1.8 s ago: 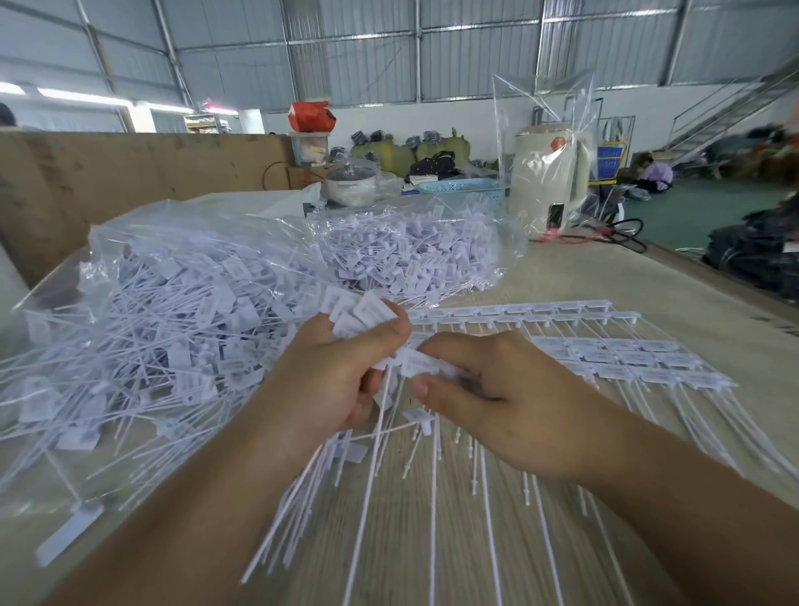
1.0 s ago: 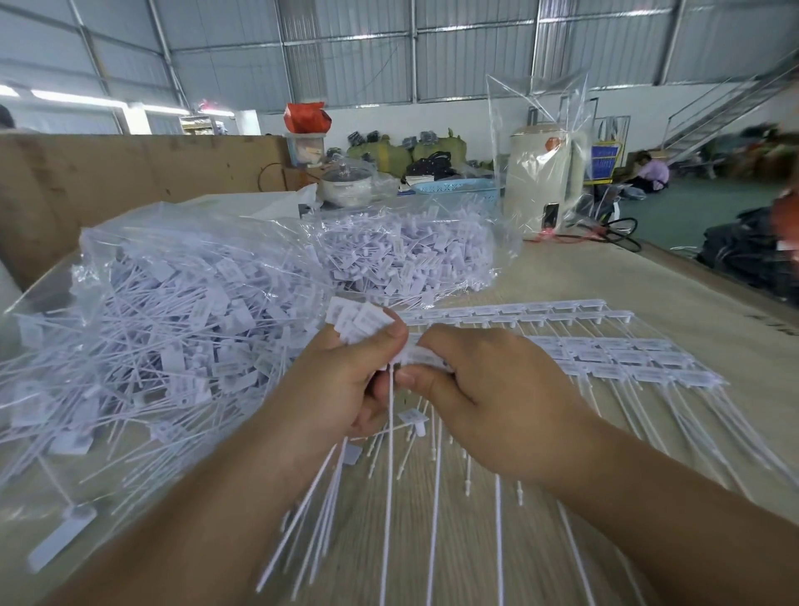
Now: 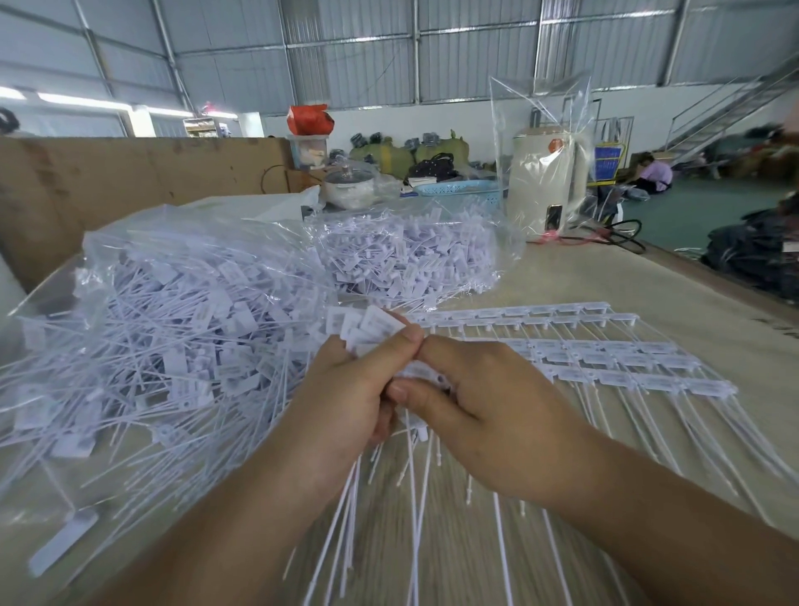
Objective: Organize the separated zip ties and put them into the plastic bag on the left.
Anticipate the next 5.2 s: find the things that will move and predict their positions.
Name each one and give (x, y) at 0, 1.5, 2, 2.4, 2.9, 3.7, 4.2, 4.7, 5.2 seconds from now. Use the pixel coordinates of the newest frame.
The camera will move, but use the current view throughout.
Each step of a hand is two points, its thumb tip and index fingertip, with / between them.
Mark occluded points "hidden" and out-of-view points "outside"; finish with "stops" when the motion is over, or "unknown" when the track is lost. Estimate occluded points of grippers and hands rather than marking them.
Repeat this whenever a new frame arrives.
bunch of white tag zip ties: (365, 337) (378, 341) (378, 341) (371, 339) (368, 335) (367, 333) (377, 343) (354, 330) (353, 322)
row of joined white zip ties: (424, 372) (445, 366) (444, 363) (447, 371) (432, 364) (431, 372) (440, 389) (435, 370) (425, 354)
left hand: (420, 328)/(406, 385) (418, 360)/(427, 369) (443, 329)/(414, 389) (422, 342)/(407, 382) (419, 331)/(389, 389) (413, 321)/(426, 360) (437, 363)/(426, 386) (417, 338)/(377, 386) (407, 318)/(375, 380)
right hand: (387, 380)/(386, 377) (400, 372)/(423, 355) (398, 382)/(414, 312) (400, 377)/(402, 344) (404, 374)/(464, 399) (393, 382)/(399, 355) (389, 405)/(395, 313) (407, 385)/(446, 401) (400, 366)/(434, 382)

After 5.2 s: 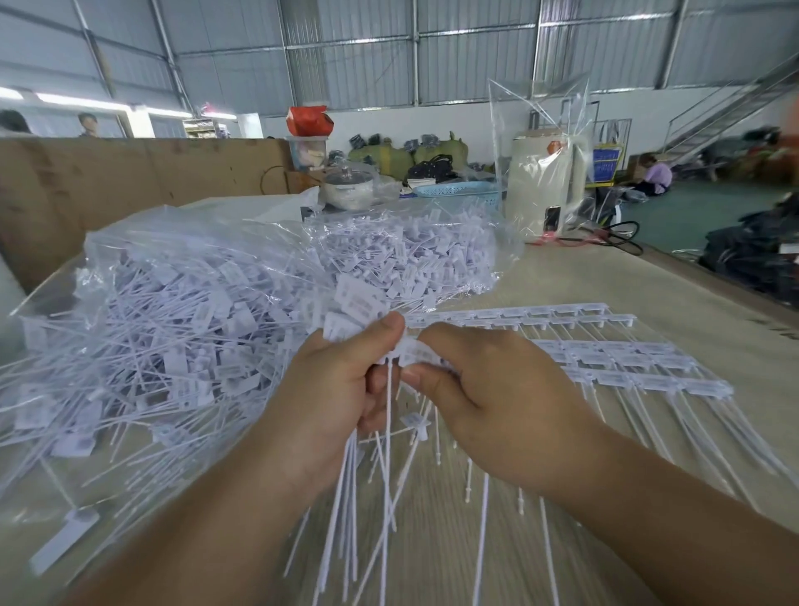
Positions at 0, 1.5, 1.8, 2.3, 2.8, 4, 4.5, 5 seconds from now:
bunch of white tag zip ties: (353, 322) (363, 325) (378, 340) (352, 323) (350, 322) (345, 319) (338, 317) (308, 323)
row of joined white zip ties: (424, 354) (429, 355) (445, 378) (430, 364) (428, 356) (418, 342) (414, 340) (438, 316)
left hand: (407, 318)/(375, 379) (410, 317)/(417, 374) (448, 354)/(445, 379) (409, 324)/(395, 362) (413, 320)/(412, 359) (406, 319)/(406, 349) (406, 312)/(392, 340) (344, 284)/(361, 333)
right hand: (400, 366)/(434, 381) (403, 367)/(403, 335) (398, 381)/(407, 348) (404, 378)/(449, 402) (409, 366)/(438, 395) (403, 348)/(400, 371) (412, 339)/(430, 373) (426, 321)/(448, 359)

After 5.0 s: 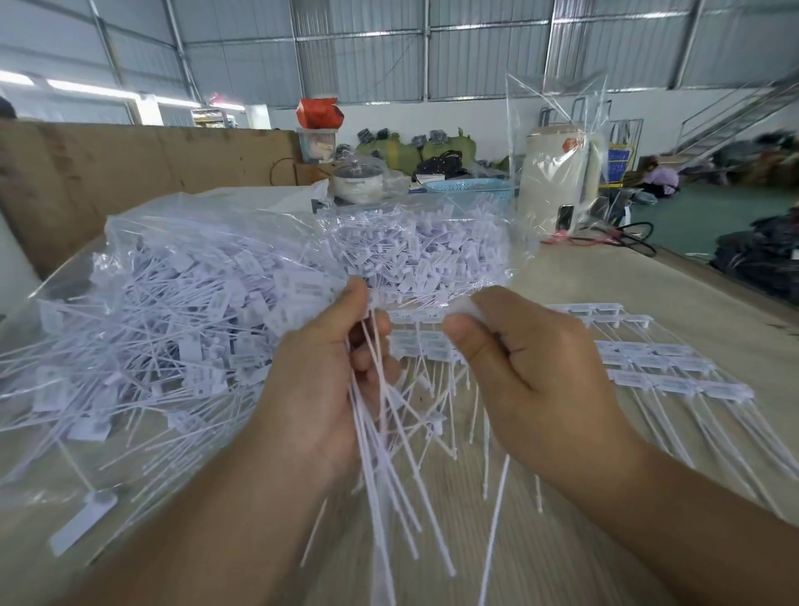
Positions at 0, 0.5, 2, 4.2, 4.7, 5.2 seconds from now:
bunch of white tag zip ties: (331, 312) (403, 330) (365, 312) (439, 350) (482, 385) (467, 362)
row of joined white zip ties: (464, 309) (473, 367) (432, 339) hidden hidden hidden
left hand: (367, 274)/(385, 324) (486, 338)/(480, 359) (420, 302)/(404, 342) (480, 402)/(503, 380) (507, 424)/(496, 404) (496, 392)/(485, 358)
right hand: (453, 313)/(474, 352) (421, 366)/(421, 298) (433, 349)/(481, 365) (426, 336)/(406, 331) (459, 300)/(498, 346) (465, 311)/(448, 334)

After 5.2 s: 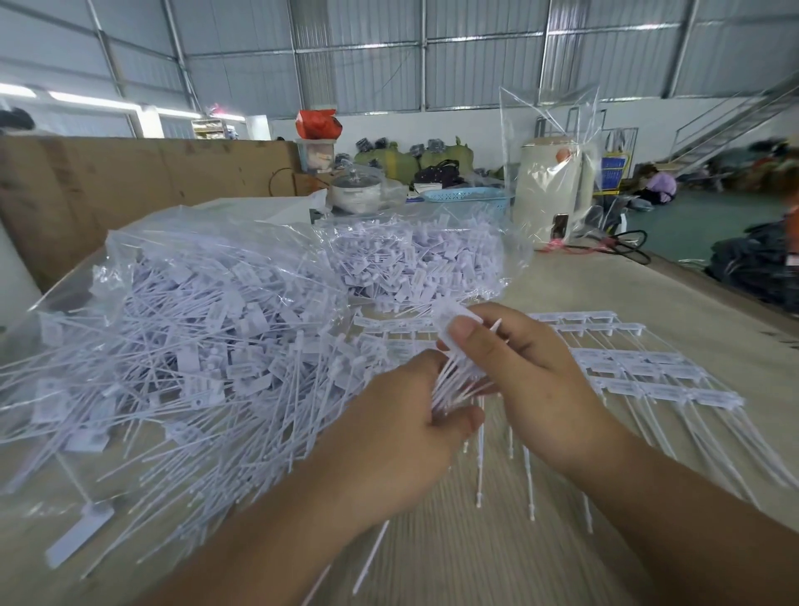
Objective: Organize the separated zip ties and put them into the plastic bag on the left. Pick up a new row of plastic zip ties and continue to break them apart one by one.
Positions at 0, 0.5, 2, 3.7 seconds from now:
bunch of white tag zip ties: (459, 372) (465, 385) (372, 378) (396, 395)
left hand: (488, 402)/(478, 368) (494, 424)/(480, 410) (419, 386)/(342, 292) (391, 379)/(410, 353)
right hand: (456, 323)/(440, 345) (450, 320)/(446, 324) (451, 421)/(423, 393) (509, 438)/(494, 447)

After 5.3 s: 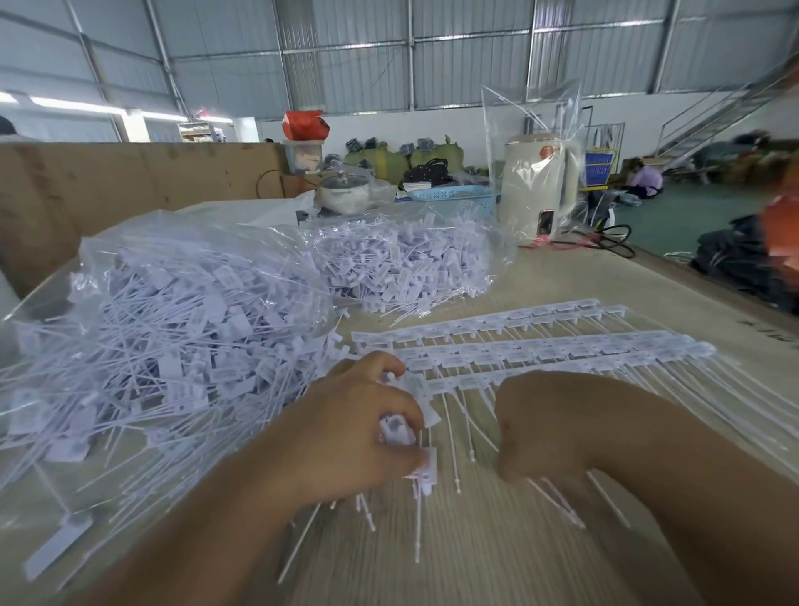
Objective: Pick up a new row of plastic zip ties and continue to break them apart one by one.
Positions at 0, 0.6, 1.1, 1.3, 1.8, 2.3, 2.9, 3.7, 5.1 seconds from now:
bunch of white tag zip ties: (393, 419) (389, 394) (378, 380) (377, 381) (373, 385) (371, 399) (371, 399) (371, 399) hidden
row of joined white zip ties: (556, 369) (562, 371) (591, 384) (589, 385) (590, 390) (615, 377) (515, 300) (465, 345) (594, 388)
left hand: (443, 459)/(434, 425) (393, 404)/(394, 406) (365, 396)/(404, 369) (379, 381)/(403, 369) (367, 385)/(397, 368) (387, 395)/(406, 359) (382, 411)/(403, 380) (237, 256)/(390, 279) (407, 332)/(409, 375)
right hand: (491, 458)/(508, 439) (474, 426)/(496, 431) (470, 441)/(503, 442) (461, 400)/(454, 396) (444, 402)/(438, 383) (458, 362)/(471, 359) (481, 300)/(498, 313) (428, 354)/(462, 371) (406, 375)/(423, 380)

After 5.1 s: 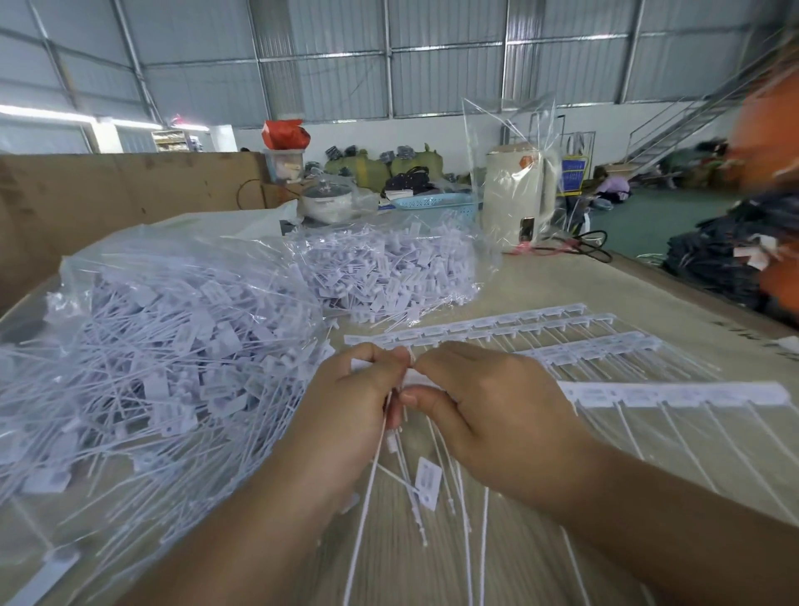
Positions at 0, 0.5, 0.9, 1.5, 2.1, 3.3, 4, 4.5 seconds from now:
row of joined white zip ties: (587, 394) (553, 364) (578, 386) (586, 406) (599, 394) (575, 394) (593, 401) (576, 400)
small bunch of white tag zip ties: hidden hidden hidden (381, 370) (362, 367) (348, 357) (358, 359) (365, 361)
left hand: (403, 344)/(406, 387) (393, 370)/(385, 389) (404, 338)/(407, 364) (416, 330)/(438, 370) (429, 368)/(423, 379) (403, 354)/(404, 375) (374, 309)/(418, 362) (415, 352)/(421, 379)
right hand: (406, 388)/(421, 392) (420, 412)/(422, 411) (416, 375)/(433, 383) (399, 400)/(407, 317) (418, 397)/(440, 403) (411, 392)/(422, 397) (408, 391)/(410, 330) (402, 402)/(403, 365)

